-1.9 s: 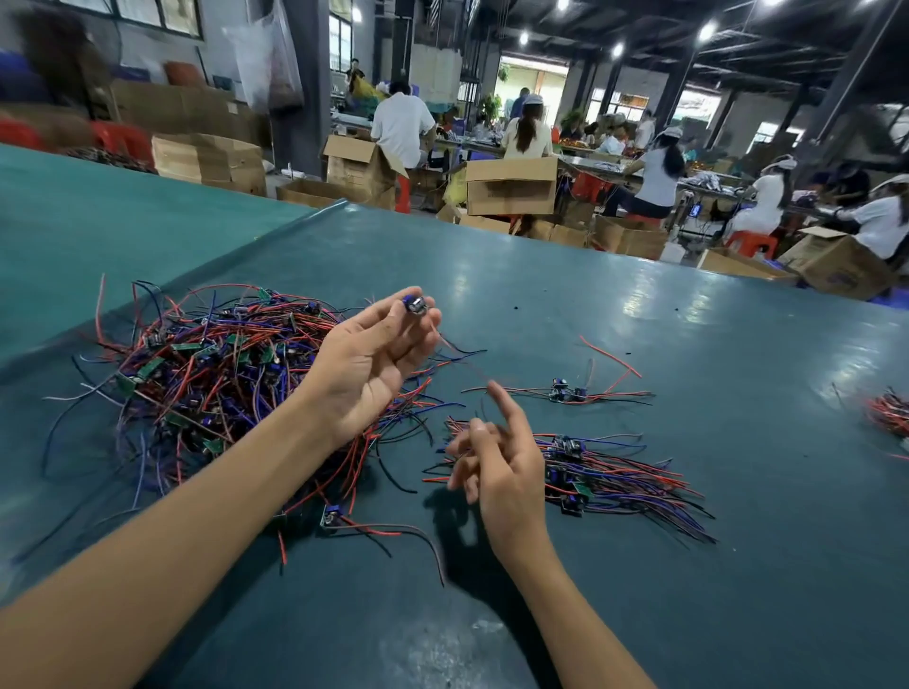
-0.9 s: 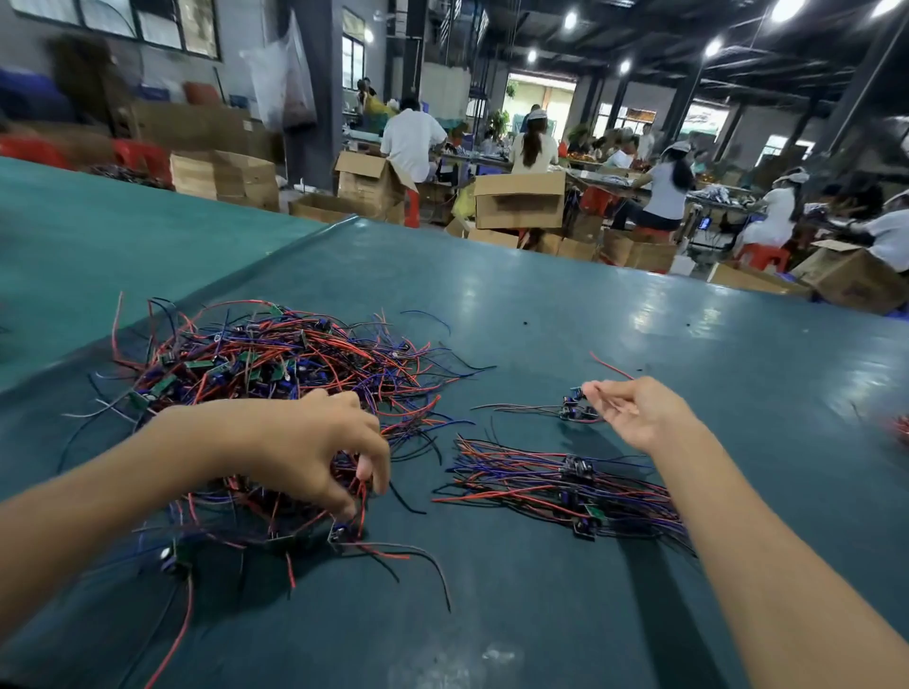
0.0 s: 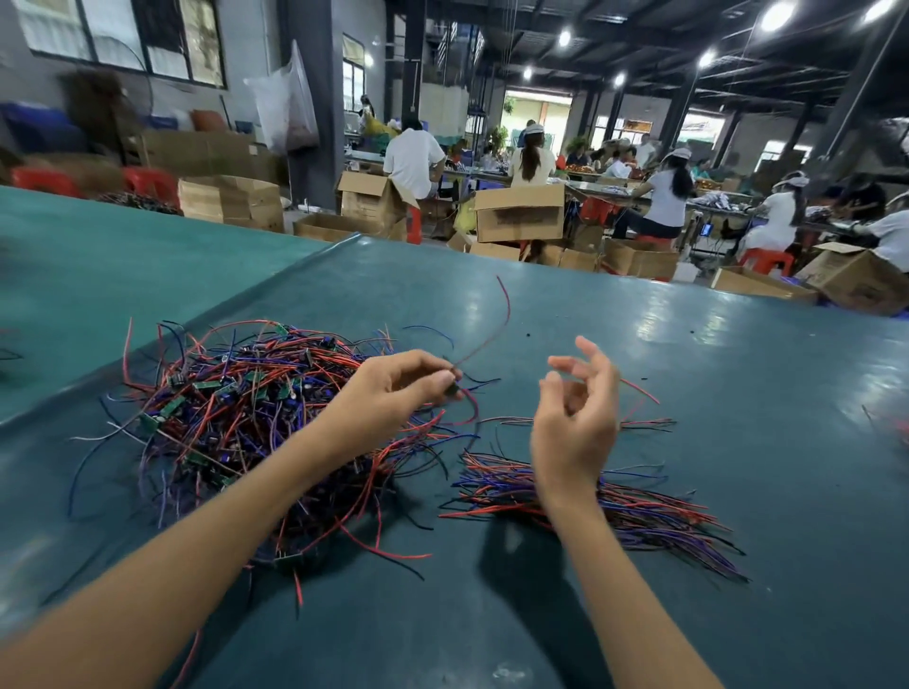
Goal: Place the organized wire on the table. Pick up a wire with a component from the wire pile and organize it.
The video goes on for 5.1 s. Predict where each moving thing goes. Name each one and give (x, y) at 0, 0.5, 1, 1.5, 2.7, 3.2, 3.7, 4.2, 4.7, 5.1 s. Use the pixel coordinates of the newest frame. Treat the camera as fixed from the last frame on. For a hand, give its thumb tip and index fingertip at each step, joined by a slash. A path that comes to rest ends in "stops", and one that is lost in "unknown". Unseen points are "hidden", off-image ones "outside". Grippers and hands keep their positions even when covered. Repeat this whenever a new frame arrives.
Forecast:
small circuit board with colored wires: (453, 376) (459, 411) (485, 397) (576, 416) stops
small circuit board with colored wires: hidden hidden hidden hidden hidden (367, 332) (472, 351) (487, 389) (590, 351) (624, 421)
left hand: (448, 381)/(458, 382) (451, 410)/(449, 404) (447, 413)/(452, 396) (434, 411)/(446, 401) (365, 363)/(362, 364) (405, 257)/(402, 246) (439, 193)/(435, 207) (415, 269)/(420, 277) (378, 326)/(379, 326) (375, 369)/(386, 356)
right hand: (557, 379)/(578, 344) (479, 425)/(467, 429) (501, 396)/(495, 398) (602, 409)/(598, 412) (410, 471)/(408, 465) (411, 467)/(406, 463) (460, 445)/(441, 425) (457, 401)/(448, 397) (594, 355)/(578, 348) (627, 432)/(617, 383)

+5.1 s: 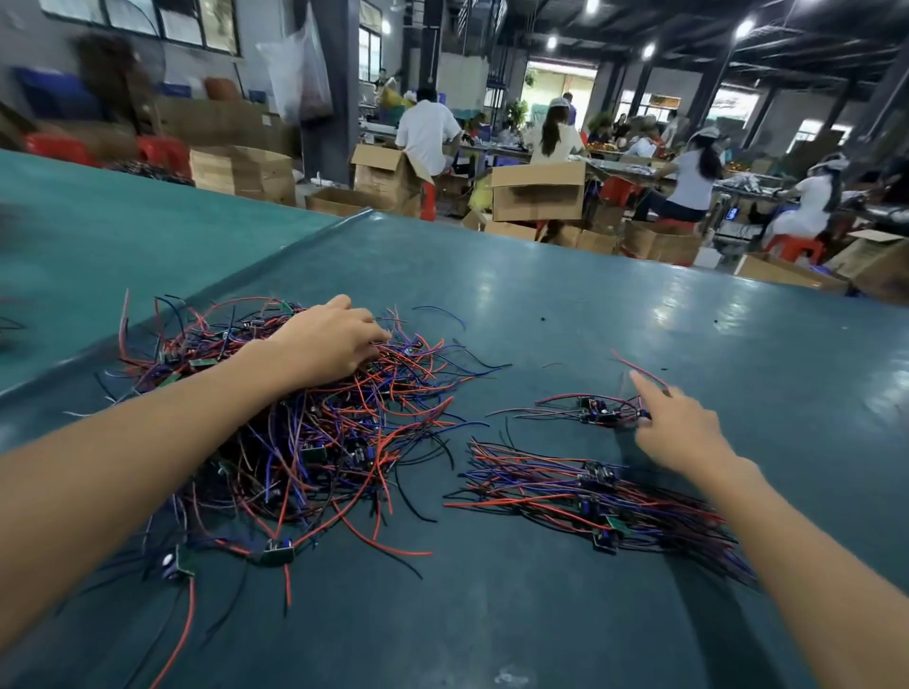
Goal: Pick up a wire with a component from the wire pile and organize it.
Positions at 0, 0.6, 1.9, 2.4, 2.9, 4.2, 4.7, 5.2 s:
small circuit board with colored wires: (642, 413) (637, 435) stops
small circuit board with colored wires: hidden (393, 323) (507, 391) (515, 377) (492, 393) (430, 353) (461, 390) (464, 399)
left hand: (382, 350)/(394, 336) (390, 319)/(393, 319) (506, 377)/(511, 370) (428, 424)/(472, 416) (475, 404)/(474, 409) (414, 362)/(416, 352) (448, 390)/(457, 370) (458, 390)/(466, 388)
right hand: (644, 425)/(636, 373) (432, 460)/(408, 432) (479, 412)/(491, 406) (505, 409)/(520, 390) (509, 399)/(509, 392) (423, 451)/(411, 439) (475, 397)/(461, 398) (489, 396)/(478, 401)

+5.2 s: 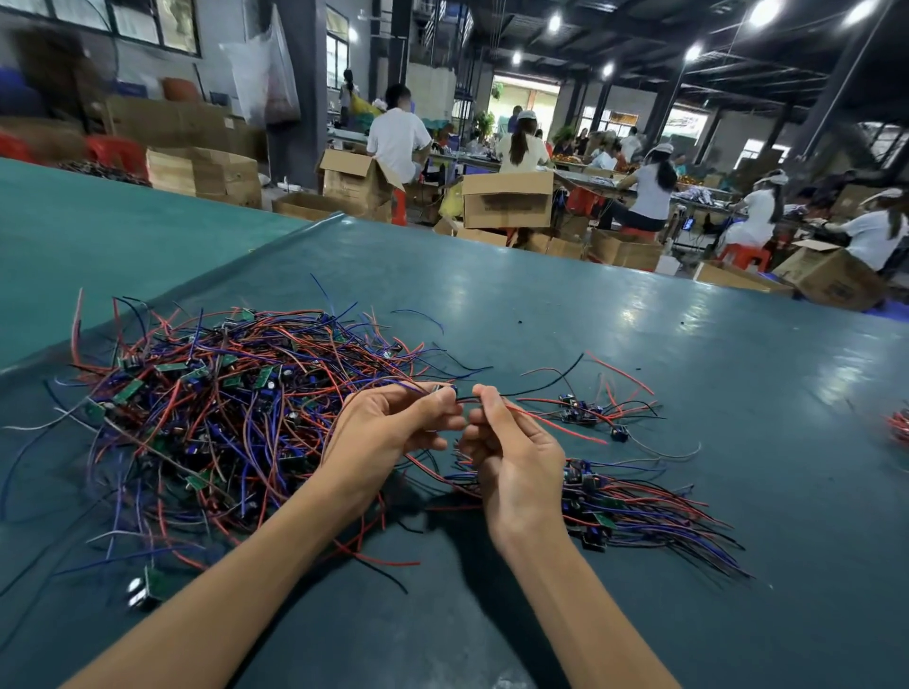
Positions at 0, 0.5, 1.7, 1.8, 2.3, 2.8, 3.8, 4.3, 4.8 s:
small circuit board with colored wires: (454, 399) (417, 372) (465, 405) (469, 404) (507, 409) (511, 405) (484, 400) (483, 407) (491, 404)
left hand: (449, 389)/(456, 388) (413, 366)/(419, 373) (459, 394)/(471, 396) (460, 397)/(471, 395) (416, 368)/(434, 377) (369, 337)/(392, 321) (461, 410)/(470, 407) (462, 413)/(476, 429) (464, 414)/(470, 402)
right hand: (480, 395)/(468, 400) (536, 382)/(534, 385) (469, 407)/(445, 426) (473, 410)/(452, 426) (517, 402)/(505, 430) (522, 394)/(514, 424) (495, 402)/(492, 404) (500, 400)/(482, 397) (500, 395)/(486, 383)

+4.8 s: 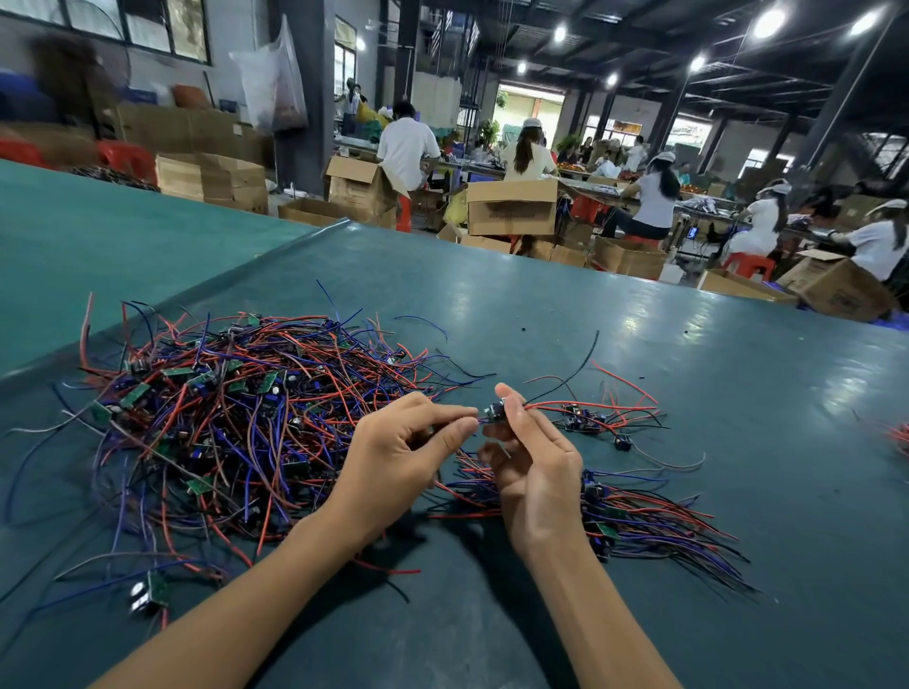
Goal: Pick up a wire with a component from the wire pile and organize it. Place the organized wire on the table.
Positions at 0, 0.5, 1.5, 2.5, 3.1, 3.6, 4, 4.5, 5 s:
small circuit board with colored wires: (494, 412) (504, 403) (584, 478) (582, 478) (582, 478) (582, 478) hidden hidden hidden
small circuit board with colored wires: hidden hidden (376, 429) (377, 425) (397, 370) (440, 278) (475, 411) (509, 360) (493, 416)
left hand: (467, 422)/(473, 410) (454, 410)/(462, 408) (450, 476)/(495, 482) (361, 405)/(401, 410) (397, 381)/(403, 367) (427, 286)/(439, 284) (468, 404)/(481, 423) (521, 368)/(526, 379) (507, 421)/(504, 446)
right hand: (503, 403)/(490, 391) (511, 397)/(508, 388) (694, 515)/(697, 517) (677, 516)/(651, 494) (676, 519)/(652, 500) (659, 502)/(642, 488) (466, 379)/(461, 407) (498, 344)/(510, 363) (505, 373)/(508, 389)

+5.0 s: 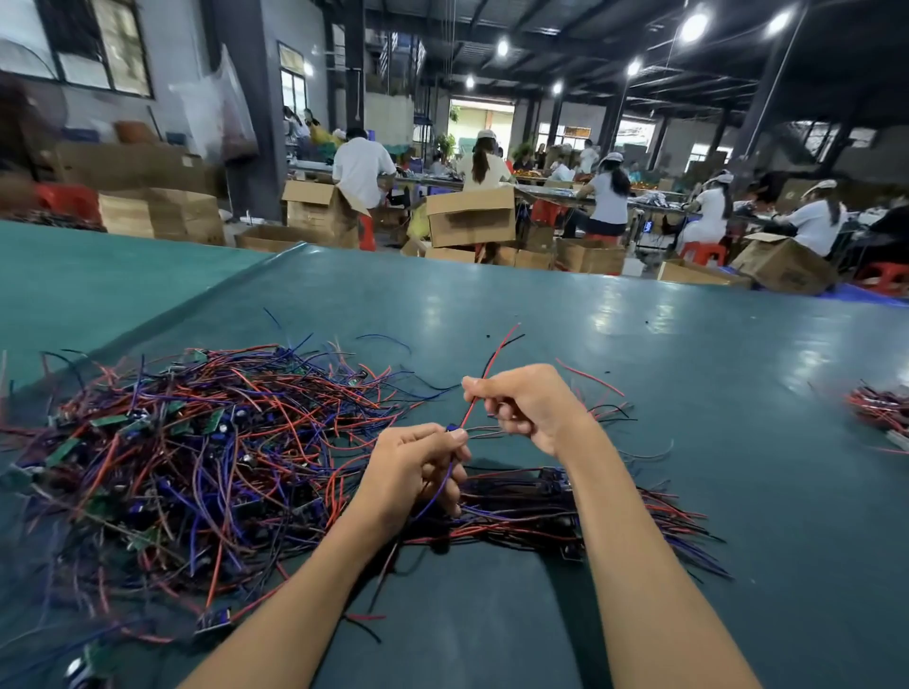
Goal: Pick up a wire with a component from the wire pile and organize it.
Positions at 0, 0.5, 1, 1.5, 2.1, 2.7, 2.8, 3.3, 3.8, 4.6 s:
small circuit board with colored wires: (453, 430) (459, 440) (441, 425) (420, 379) (421, 367) (371, 350) (368, 345) (462, 370) (483, 363) (480, 365)
left hand: (467, 434)/(468, 460) (469, 447)/(468, 472) (449, 422)/(459, 446) (423, 364)/(445, 375) (424, 349)/(437, 375) (373, 337)/(393, 356) (372, 332)/(393, 349) (459, 387)/(478, 394) (462, 381)/(479, 392) (460, 379)/(462, 378)
right hand: (464, 384)/(469, 400) (504, 359)/(508, 373) (534, 340)/(532, 358) (422, 388)/(429, 417) (423, 394)/(422, 416) (427, 460)/(437, 485) (436, 459)/(451, 488) (475, 346)/(463, 359) (504, 348)/(504, 359) (503, 344)/(494, 346)

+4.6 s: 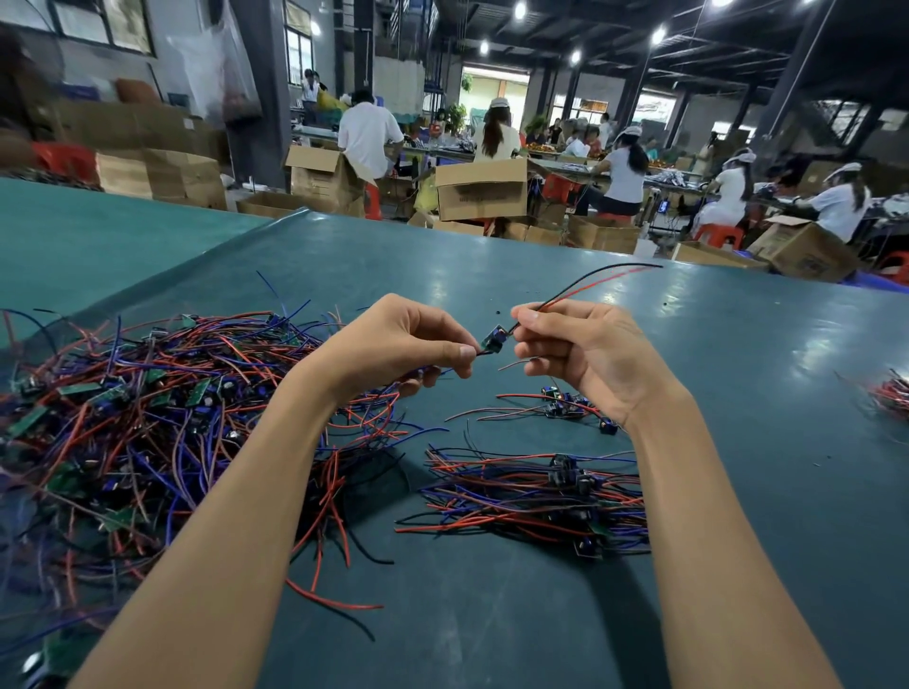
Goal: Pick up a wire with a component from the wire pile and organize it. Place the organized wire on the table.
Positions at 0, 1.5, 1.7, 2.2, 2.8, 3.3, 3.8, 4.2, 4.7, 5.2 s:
small circuit board with colored wires: (496, 340) (565, 468) (566, 469) (564, 468) hidden hidden hidden hidden hidden hidden
small circuit board with colored wires: hidden hidden hidden hidden (359, 391) (389, 324) (409, 342) (405, 347) (432, 329) (451, 314)
left hand: (472, 354)/(474, 354) (514, 466)/(535, 459) (508, 475)/(522, 465) (390, 350)/(396, 342) (363, 388)/(363, 381) (439, 317)/(437, 304) (472, 308)/(473, 302) (400, 365)/(411, 348) (355, 336)/(383, 314) (453, 319)/(458, 329)
right hand: (522, 317)/(510, 319) (663, 476)/(662, 474) (667, 485)/(667, 479) (586, 328)/(597, 338) (388, 451)/(408, 452) (386, 379)/(400, 346) (383, 347)/(379, 366) (412, 345)/(405, 350) (462, 316)/(455, 319) (483, 306)/(472, 296)

